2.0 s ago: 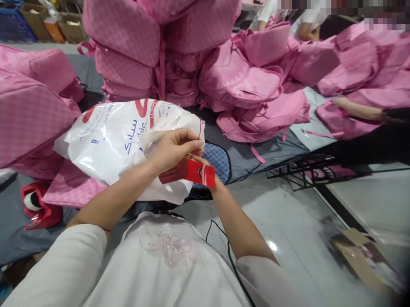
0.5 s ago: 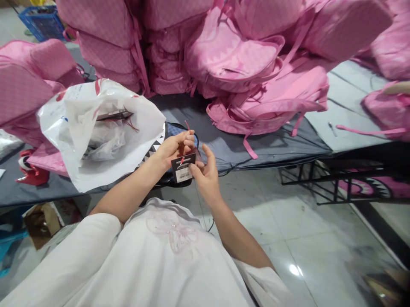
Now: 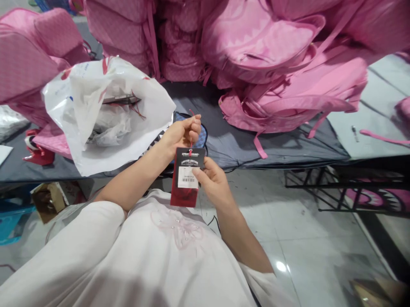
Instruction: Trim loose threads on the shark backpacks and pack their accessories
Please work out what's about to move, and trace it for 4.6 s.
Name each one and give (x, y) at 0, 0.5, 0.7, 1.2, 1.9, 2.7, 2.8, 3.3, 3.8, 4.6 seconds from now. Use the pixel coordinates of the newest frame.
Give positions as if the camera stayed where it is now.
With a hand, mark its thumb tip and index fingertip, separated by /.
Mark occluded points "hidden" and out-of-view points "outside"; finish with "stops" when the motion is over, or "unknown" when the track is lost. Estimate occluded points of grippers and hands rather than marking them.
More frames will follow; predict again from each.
red and black hang tag: (187, 177) (190, 184) (189, 185) (189, 186) (189, 184) (189, 184) (189, 184) (187, 186) (141, 178) (170, 189)
left hand: (198, 122)/(198, 118) (197, 116)/(199, 113) (195, 116)/(196, 114) (194, 114)/(195, 112) (193, 117)/(194, 112) (193, 119)/(196, 115) (193, 119)/(195, 115) (191, 120)/(193, 116) (153, 157)/(152, 156) (179, 176)/(183, 175)
right hand: (191, 168)/(189, 162) (190, 181)/(192, 168) (189, 182)/(192, 168) (189, 181)/(191, 167) (188, 177)/(192, 164) (189, 177)/(191, 164) (189, 177)/(191, 164) (187, 180)/(189, 166) (185, 191)/(183, 186) (190, 175)/(186, 171)

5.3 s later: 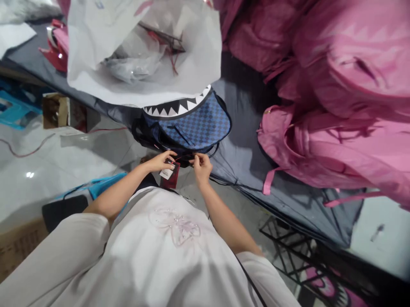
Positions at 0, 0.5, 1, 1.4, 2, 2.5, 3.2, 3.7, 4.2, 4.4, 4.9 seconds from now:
red and black hang tag: (170, 175) (176, 165) (177, 170) hidden hidden hidden hidden hidden hidden hidden hidden
left hand: (174, 168)/(176, 158) (175, 165)/(178, 166) (179, 161)/(181, 162) (177, 164)/(181, 164) (176, 166)/(180, 168) (178, 167)/(178, 170) (175, 167)/(178, 170) (177, 166)/(178, 167) (180, 166)/(181, 166) stops
right hand: (195, 158)/(193, 158) (183, 162)/(180, 162) (183, 162)/(182, 163) (184, 164)/(181, 165) (184, 165)/(181, 168) (183, 166)/(181, 168) (181, 165)/(180, 168) (182, 165)/(180, 168) (184, 162)/(183, 163) stops

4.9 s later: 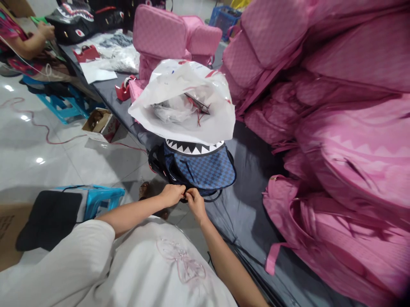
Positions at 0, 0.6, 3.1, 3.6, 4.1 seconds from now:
white printed plastic sack: (184, 102) (184, 102) (192, 84) (187, 87) (190, 84)
clear plastic bag with black print: hidden hidden (282, 78) (237, 124) (206, 155)
left hand: (183, 195)/(182, 195) (183, 195)/(184, 195) (182, 99)/(197, 81) (177, 107)/(191, 103) (220, 138)/(224, 145)
right hand: (188, 193)/(187, 194) (189, 193)/(188, 194) outside/(392, 65) unknown

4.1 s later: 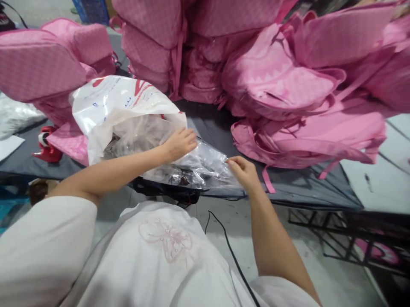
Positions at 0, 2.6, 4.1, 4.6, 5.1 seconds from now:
red and black hang tag: (187, 201) (187, 201) (187, 201) (381, 266) (328, 274)
blue checkered shark backpack: (176, 186) (176, 186) (190, 168) (260, 158) (209, 163)
white printed plastic sack: (125, 119) hidden (128, 147) stops
clear plastic bag with black print: (189, 166) (178, 179) hidden (168, 198) (129, 193)
right hand: (229, 162)/(227, 164) (192, 141)/(191, 144) (209, 177)/(211, 181) (330, 126)/(330, 128) (208, 205)/(195, 198)

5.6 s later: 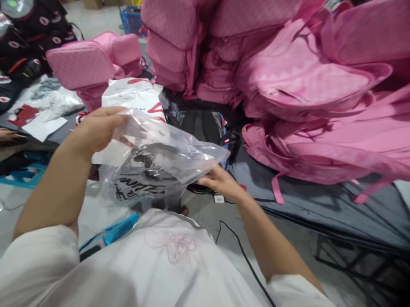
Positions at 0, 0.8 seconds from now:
clear plastic bag with black print: (157, 162) (180, 161)
left hand: (133, 119)/(134, 120) (182, 153)/(173, 119)
right hand: (192, 182)/(189, 169) (198, 147)/(196, 142)

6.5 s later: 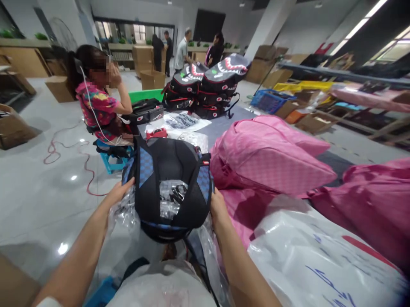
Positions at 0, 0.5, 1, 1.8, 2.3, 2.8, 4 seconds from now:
blue checkered shark backpack: (170, 186) (184, 149) (185, 134) (184, 132) (184, 132) (188, 137) (184, 133)
clear plastic bag with black print: (168, 209) (182, 160) (172, 161) (170, 159) (177, 156) (175, 158) (182, 154)
right hand: (202, 186)/(200, 183) (200, 154)/(204, 154) (189, 146)/(189, 150) (178, 153)/(186, 149) (170, 158)/(170, 154) (173, 159)/(180, 155) (175, 165)/(180, 161)

